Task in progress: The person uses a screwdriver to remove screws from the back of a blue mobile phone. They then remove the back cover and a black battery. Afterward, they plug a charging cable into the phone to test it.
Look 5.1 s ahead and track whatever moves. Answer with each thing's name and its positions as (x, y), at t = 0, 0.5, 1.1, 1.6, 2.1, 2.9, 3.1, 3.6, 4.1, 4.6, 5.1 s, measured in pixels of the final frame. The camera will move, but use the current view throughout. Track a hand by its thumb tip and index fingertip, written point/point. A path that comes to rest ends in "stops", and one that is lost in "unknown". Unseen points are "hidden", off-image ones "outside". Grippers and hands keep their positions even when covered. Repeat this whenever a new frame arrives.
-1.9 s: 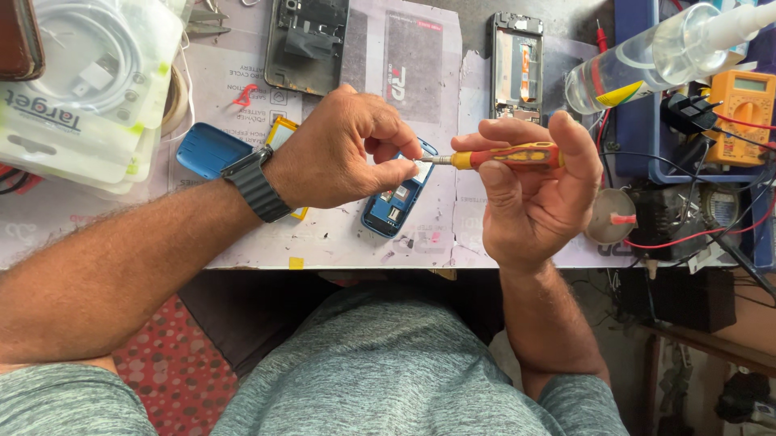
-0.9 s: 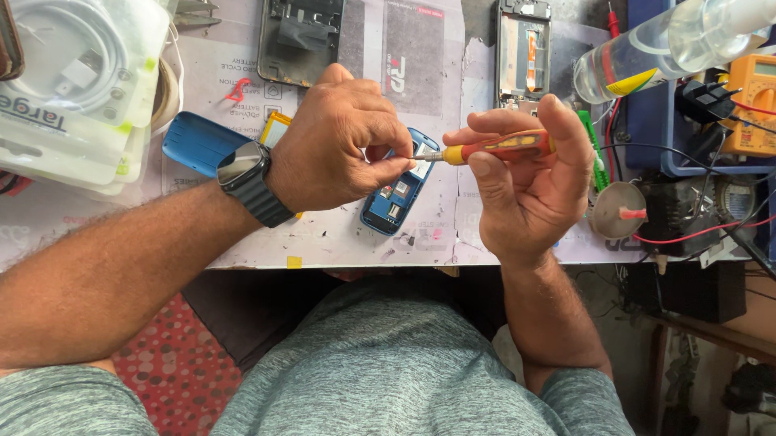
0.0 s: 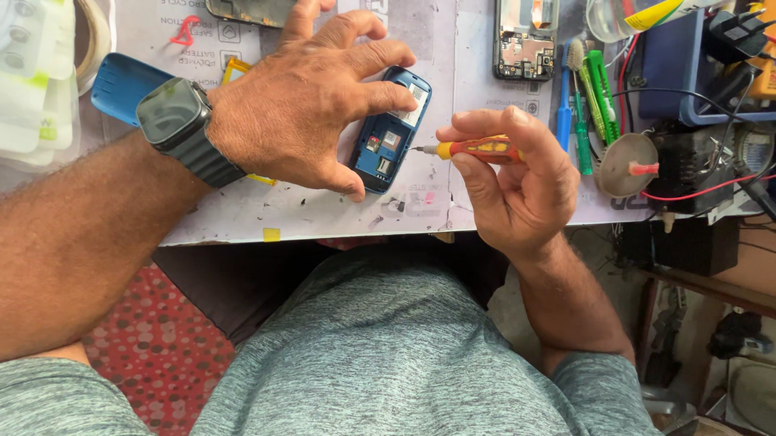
red and yellow screwdriver: (473, 149) (462, 141) (442, 154) (443, 156) (428, 155) (434, 154) (429, 153) (428, 150) (428, 147) (427, 144) (418, 144)
blue mobile phone: (389, 131) (388, 131) (390, 138) (397, 146) (399, 142) (397, 144) (396, 142) (401, 137) (402, 134) (391, 132) (386, 130)
right hand: (461, 162)/(511, 110) (444, 154)/(488, 98) (435, 163)/(451, 120) (439, 163)/(443, 116) (419, 179)/(430, 131) (425, 169)/(435, 127) (416, 169)/(428, 123) (416, 181)/(427, 140) (423, 155)/(440, 113) (425, 152)/(441, 113) (413, 159)/(435, 114)

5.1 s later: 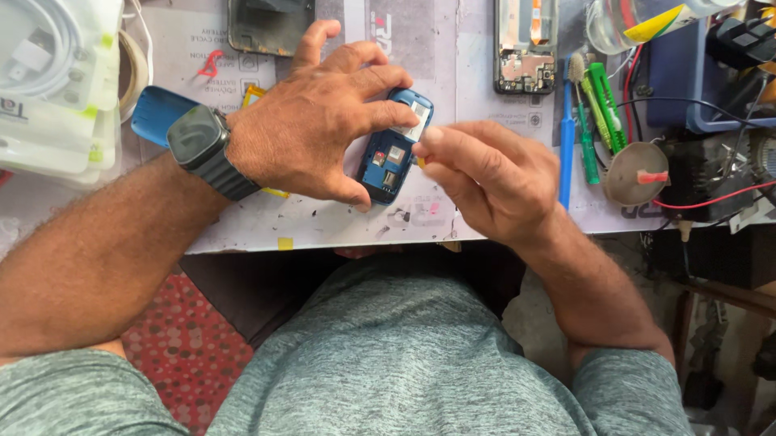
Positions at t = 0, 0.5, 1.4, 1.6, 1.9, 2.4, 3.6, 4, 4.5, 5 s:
red and yellow screwdriver: (422, 159) (428, 155) (435, 159) (491, 140) (498, 159) (495, 157) (493, 151) (499, 148) (513, 144) (517, 140)
blue mobile phone: (394, 147) (391, 147) (397, 148) (396, 144) (399, 142) (395, 142) (416, 159) stops
left hand: (360, 206)/(409, 123) (361, 210)/(413, 120) (360, 208)/(415, 125) (361, 207)/(416, 121) (363, 204)/(413, 119) (366, 208)/(410, 120) (416, 157)/(402, 163) (421, 165)/(415, 169) (433, 168)/(431, 169) (437, 159)/(438, 161)
right hand: (419, 173)/(436, 130) (424, 157)/(430, 125) (432, 164)/(430, 127) (484, 155)/(505, 98) (494, 170)/(517, 115) (494, 168)/(516, 113) (489, 153)/(519, 107) (497, 151)/(529, 106) (522, 144)/(555, 98) (528, 140)/(559, 97)

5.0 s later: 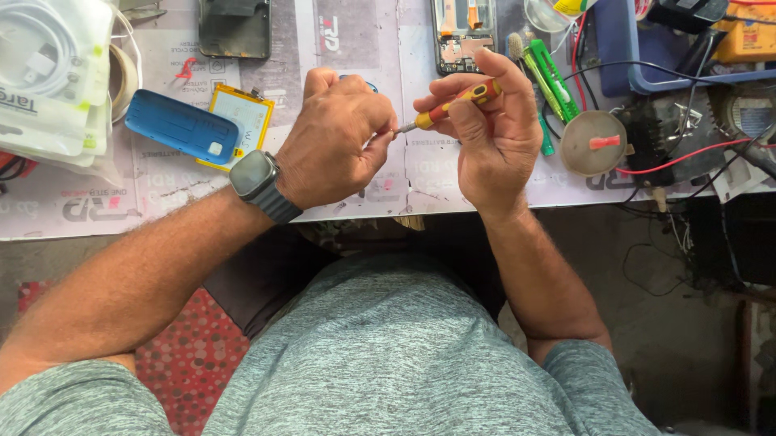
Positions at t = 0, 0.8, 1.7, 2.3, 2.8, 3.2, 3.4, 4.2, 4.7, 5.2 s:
red and yellow screwdriver: (451, 108) (474, 110) (427, 128) (439, 117) (472, 91) (464, 91) (462, 96) (491, 81) (486, 89) (482, 91)
left hand: (389, 137)/(386, 137) (395, 140)/(390, 139) (401, 148)/(402, 146) (401, 122)/(392, 126) (384, 95)/(374, 101) (382, 88)/(370, 97) (382, 88)/(372, 98) (384, 116)/(382, 114) (395, 124)/(391, 120) (392, 126)/(392, 122)
right hand: (460, 106)/(481, 63) (476, 110)/(506, 59) (422, 143)/(436, 133) (419, 130)/(436, 123) (484, 86)/(501, 61) (474, 98)/(500, 76) (461, 111)/(491, 90) (498, 86)/(545, 25) (490, 88)/(541, 41) (486, 90)/(533, 46)

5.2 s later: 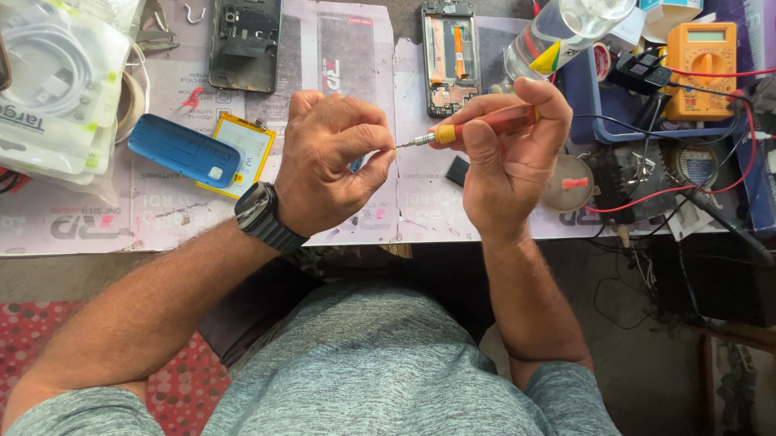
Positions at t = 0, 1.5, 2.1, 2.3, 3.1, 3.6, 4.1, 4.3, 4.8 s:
red and yellow screwdriver: (473, 127) (469, 127) (467, 129) (465, 128) (410, 171) (429, 172) (420, 175) stops
blue mobile phone: (359, 162) (359, 162) (359, 162) (359, 162) (345, 160) (349, 176) stops
left hand: (390, 157)/(391, 153) (395, 158)/(390, 154) (396, 159)/(391, 156) (395, 159)/(390, 153) (357, 215)/(343, 191) (338, 188)/(370, 170) (342, 198)/(368, 173) stops
right hand: (476, 126)/(516, 90) (474, 123)/(511, 89) (472, 126)/(509, 92) (469, 124)/(506, 89) (410, 176)/(435, 141) (429, 172)/(459, 139) (412, 179)/(437, 147) (411, 180)/(439, 151) (410, 185)/(434, 154)

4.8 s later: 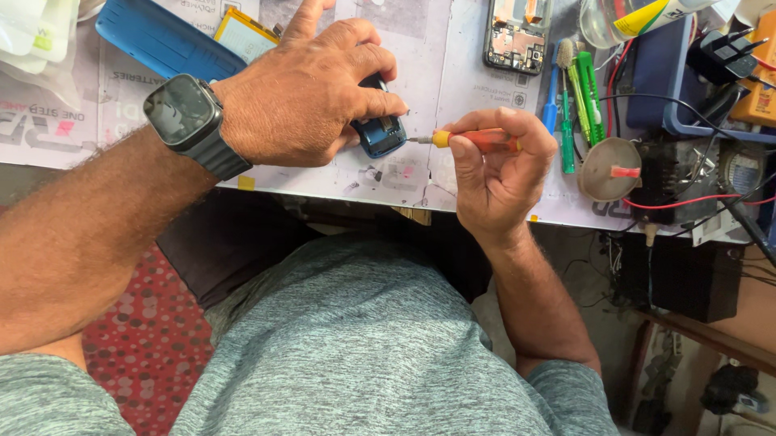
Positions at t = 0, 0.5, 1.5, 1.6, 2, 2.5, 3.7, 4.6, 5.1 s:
red and yellow screwdriver: (470, 140) (465, 148) (456, 132) (457, 130) (456, 130) (456, 124) (460, 114) (458, 113) (452, 113)
blue mobile phone: (377, 119) (384, 131) (388, 135) (389, 135) (391, 136) (389, 135) (394, 129) stops
left hand: (359, 139)/(399, 112) (365, 155)/(404, 114) (368, 168)/(405, 119) (369, 168)/(405, 118) (374, 172)/(405, 122) stops
right hand: (455, 145)/(504, 116) (435, 136)/(484, 103) (443, 136)/(471, 79) (445, 129)/(474, 81) (449, 130)/(466, 84) (442, 132)/(468, 82) (445, 117)/(468, 68) (445, 109)/(475, 56) (447, 115)/(472, 73)

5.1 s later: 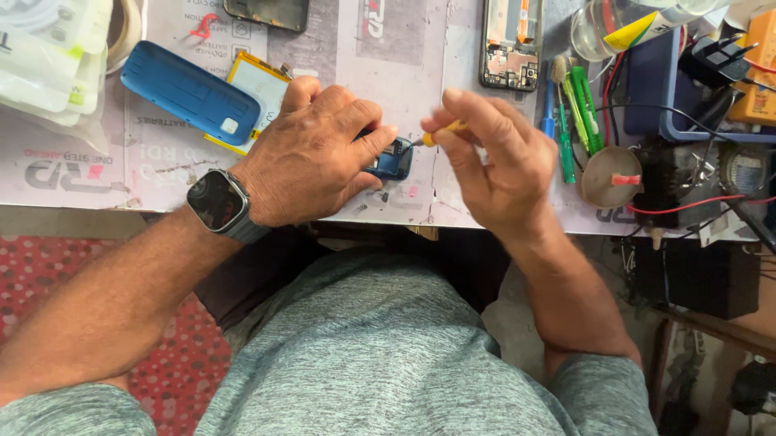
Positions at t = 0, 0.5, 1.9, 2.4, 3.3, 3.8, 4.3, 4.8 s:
red and yellow screwdriver: (441, 132) (440, 128) (485, 113) (479, 115) (506, 140) (507, 142) (507, 141) (499, 147)
left hand: (376, 189)/(391, 131) (375, 188)/(392, 132) (373, 188)/(387, 131) (389, 165)/(378, 142) (407, 152)/(402, 148) (412, 154)/(403, 150) (412, 155)/(400, 151) (377, 175)/(387, 117)
right hand: (437, 133)/(457, 94) (437, 123)/(453, 76) (477, 110)/(506, 69) (478, 116)/(516, 74) (510, 149)/(566, 97) (510, 150)/(565, 100) (513, 148)/(568, 98) (495, 153)/(544, 109)

